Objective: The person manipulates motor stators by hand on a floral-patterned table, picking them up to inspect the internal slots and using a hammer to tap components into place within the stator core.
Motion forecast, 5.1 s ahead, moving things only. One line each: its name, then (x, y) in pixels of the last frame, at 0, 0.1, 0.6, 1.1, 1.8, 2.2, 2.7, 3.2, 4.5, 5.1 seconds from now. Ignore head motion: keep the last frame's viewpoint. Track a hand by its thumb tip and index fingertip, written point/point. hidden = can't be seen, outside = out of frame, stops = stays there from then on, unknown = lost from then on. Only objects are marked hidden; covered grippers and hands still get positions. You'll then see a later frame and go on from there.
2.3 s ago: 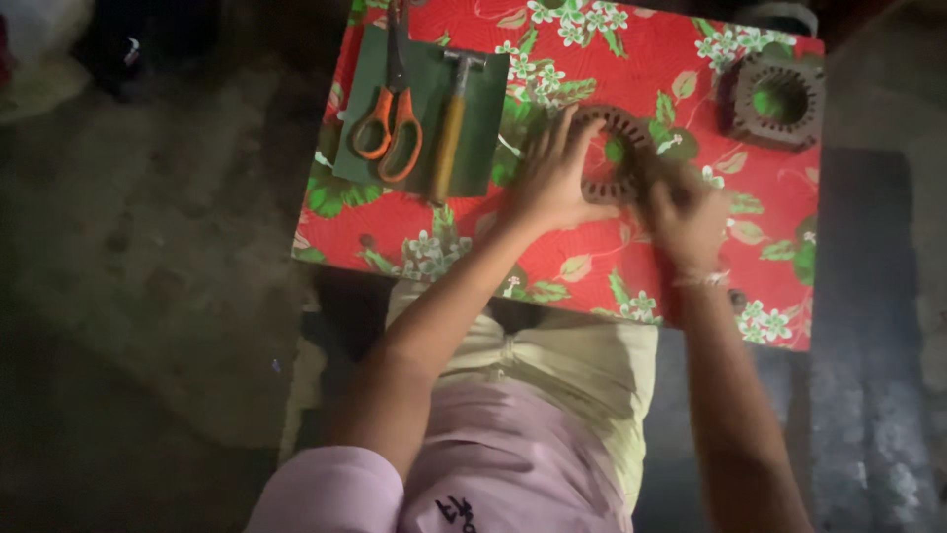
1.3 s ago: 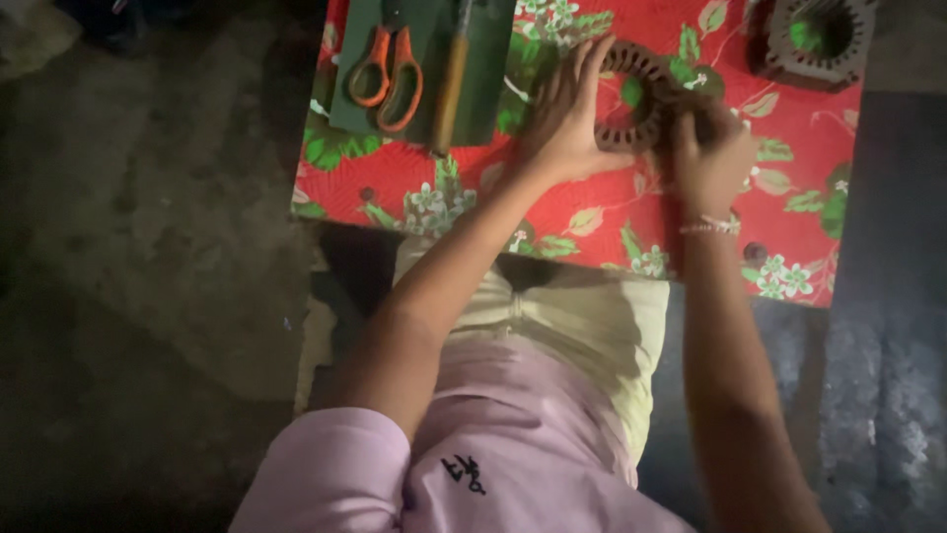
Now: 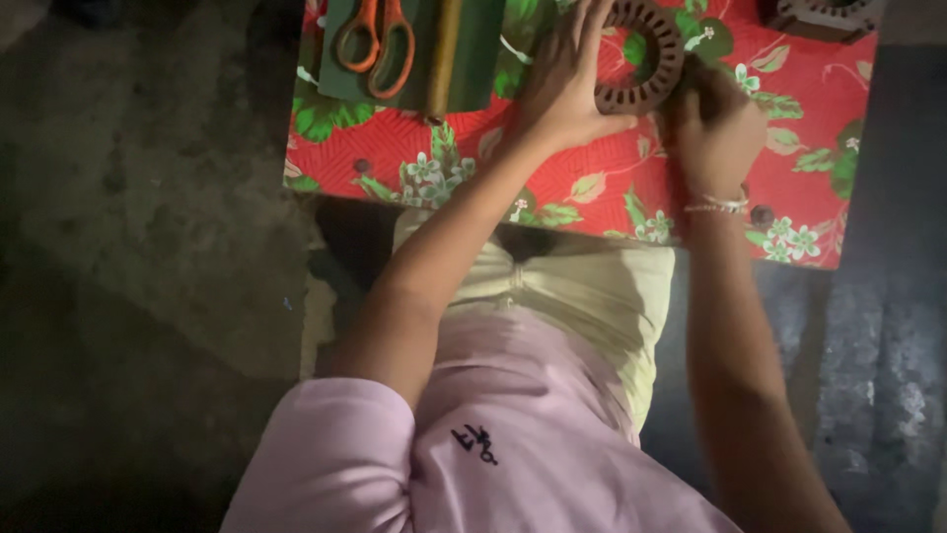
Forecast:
round slotted stator core: (633, 56) (635, 54) (633, 57) (640, 56) (631, 51) (637, 52) (640, 46) (644, 49) (629, 37) (631, 39)
folded brown sandpaper piece: (692, 77) (698, 57) (687, 86) (693, 87) (689, 89) (710, 63) (707, 61) (711, 60) (682, 87) (697, 50)
left hand: (633, 122)/outside (632, 122)/outside (632, 122)/outside (633, 127)/(628, 18) (633, 122)/(633, 14) (639, 123)/(636, 22) (648, 120)/(635, 24) (646, 123)/(637, 30) (631, 108)/(616, 33) (632, 112)/(622, 36)
right hand: (692, 94)/(692, 68) (705, 71)/(706, 42) (698, 102)/(698, 84) (696, 106)/(698, 92) (714, 108)/(693, 84) (725, 63)/(734, 33) (707, 73)/(723, 34) (710, 60)/(721, 31) (677, 99)/(682, 69) (690, 59)/(690, 32)

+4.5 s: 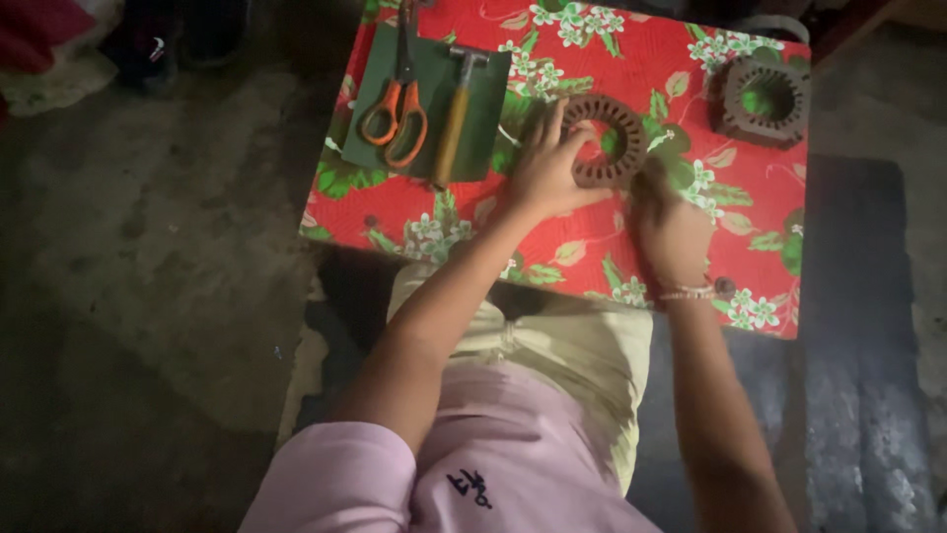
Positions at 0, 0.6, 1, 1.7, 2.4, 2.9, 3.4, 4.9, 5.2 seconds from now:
folded brown sandpaper piece: (645, 181) (655, 153) (657, 170) (652, 181) (637, 193) (654, 116) (653, 182) (656, 177) (661, 147)
left hand: (604, 196)/(590, 137) (605, 198)/(595, 139) (606, 192)/(601, 141) (603, 191)/(596, 154) (600, 190)/(580, 162) (600, 194)/(579, 160) (602, 196)/(580, 168) stops
right hand: (642, 190)/(644, 167) (651, 159)/(649, 139) (661, 162)/(659, 153) (656, 185)/(651, 180) (640, 200)/(638, 187) (665, 119)/(666, 113) (653, 188)/(652, 177) (651, 190)/(650, 169) (657, 165)/(658, 156)

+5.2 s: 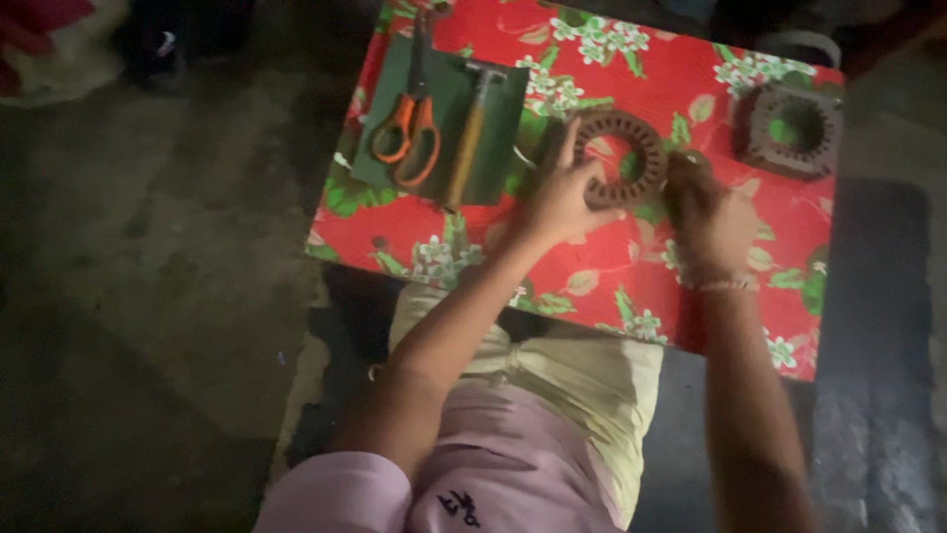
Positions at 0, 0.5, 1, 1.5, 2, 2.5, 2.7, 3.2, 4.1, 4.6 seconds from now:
round slotted stator core: (620, 158) (625, 160) (619, 157) (614, 161) (616, 169) (623, 166) (614, 172) stops
folded brown sandpaper piece: (679, 170) (681, 155) (676, 194) (671, 147) (668, 207) (761, 136) (683, 143) (649, 168) (666, 179) (653, 163)
left hand: (615, 217)/(590, 187) (621, 220)/(594, 191) (621, 212)/(598, 181) (623, 211)/(591, 184) (625, 223)/(587, 199) (628, 223)/(592, 198) (625, 225)/(606, 138) (625, 233)/(600, 118) (629, 234)/(605, 126) (625, 233)/(606, 144)
right hand: (675, 189)/(676, 179) (688, 170)/(685, 152) (679, 194)/(679, 186) (675, 144)/(671, 135) (664, 229)/(670, 208) (770, 166)/(757, 157) (699, 169)/(703, 143) (667, 194)/(660, 168) (667, 210)/(671, 179) (655, 171)/(653, 144)

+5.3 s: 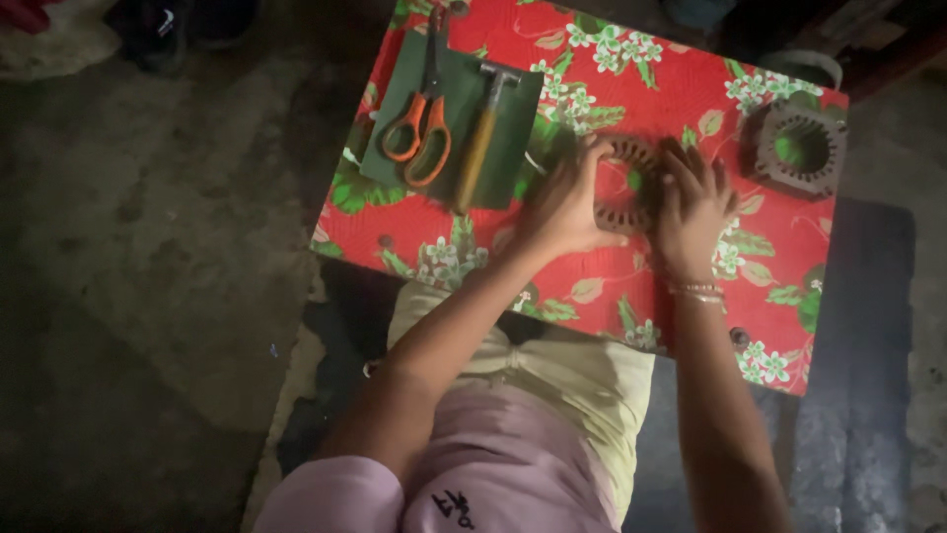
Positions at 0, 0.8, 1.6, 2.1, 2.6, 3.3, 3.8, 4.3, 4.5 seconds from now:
small hammer with wooden handle: (481, 136) (481, 136) (481, 136) (511, 105) (557, 149) (643, 181) (645, 189) (685, 181) (747, 139)
round slotted stator core: (621, 184) (617, 173) (622, 180) (656, 171) (640, 182) (629, 191) (622, 191) (628, 183) (628, 182)
folded brown sandpaper piece: (667, 163) (657, 146) (669, 156) (699, 176) stops
left hand: (623, 240)/(607, 145) (621, 234)/(596, 116) (625, 237)/(606, 126) (617, 241)/(604, 154) (623, 233)/(611, 149) (640, 241)/(610, 119) (642, 238)/(609, 123) (641, 241)/(606, 126) (636, 239)/(610, 118)
right hand: (666, 180)/(668, 150) (658, 164)/(657, 135) (675, 180)/(676, 154) (470, 135)/(515, 129) (533, 151)/(538, 133) (680, 181)/(677, 152) (663, 210)/(661, 166) (694, 216)/(695, 151) (713, 197)/(730, 141)

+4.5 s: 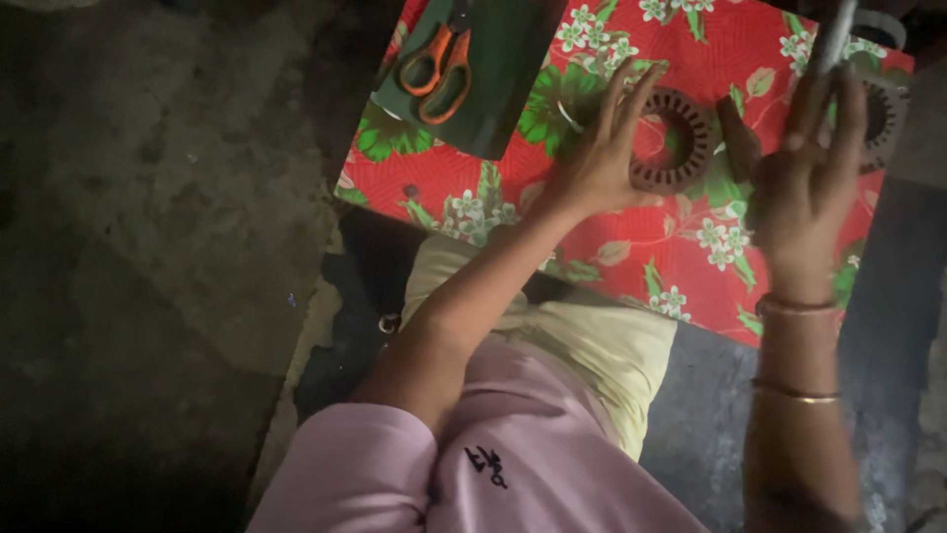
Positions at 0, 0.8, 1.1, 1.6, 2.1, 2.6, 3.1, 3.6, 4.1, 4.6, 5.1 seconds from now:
small hammer with wooden handle: (812, 89) (720, 131) (717, 130) (698, 158) (699, 152) (660, 165) (660, 167) (665, 182) (671, 184) (676, 189) (680, 219)
left hand: (667, 204)/(654, 68) (670, 201)/(639, 66) (673, 204)/(639, 67) (670, 200)/(639, 67) (674, 198)/(639, 64) (671, 199)/(633, 64) (670, 196)/(630, 64) (665, 183)/(635, 59) (667, 192)/(644, 59) (649, 189)/(634, 61) (647, 186)/(626, 62)
right hand: (758, 159)/(785, 98) (708, 191)/(730, 125) (699, 191)/(720, 119) (690, 210)/(703, 141) (699, 197)/(699, 136) (666, 199)/(685, 140) (666, 212)/(697, 152) (686, 214)/(697, 175) (678, 224)/(688, 210) (685, 237)/(691, 221) (679, 265)/(685, 261)

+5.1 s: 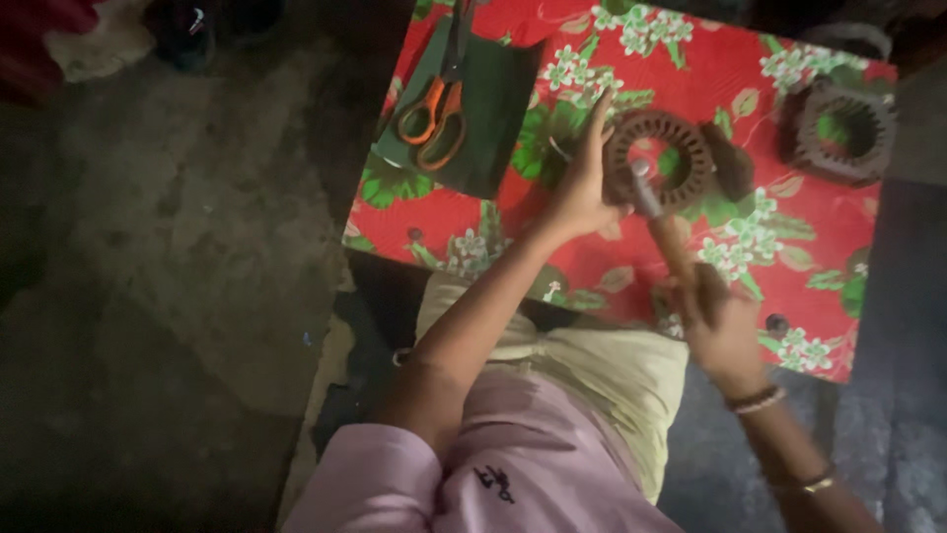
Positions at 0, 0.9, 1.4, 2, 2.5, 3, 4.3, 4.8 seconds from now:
small hammer with wooden handle: (669, 237) (699, 247) (709, 243) (715, 207) (761, 145) (743, 144) (701, 195) (717, 178)
right hand: (674, 281)/(680, 276) (708, 287)/(725, 295) (717, 289)/(738, 295) (721, 251)/(728, 264) (752, 205)/(751, 224) (744, 202)/(739, 214) (706, 231)/(726, 248) (711, 237)/(719, 252)

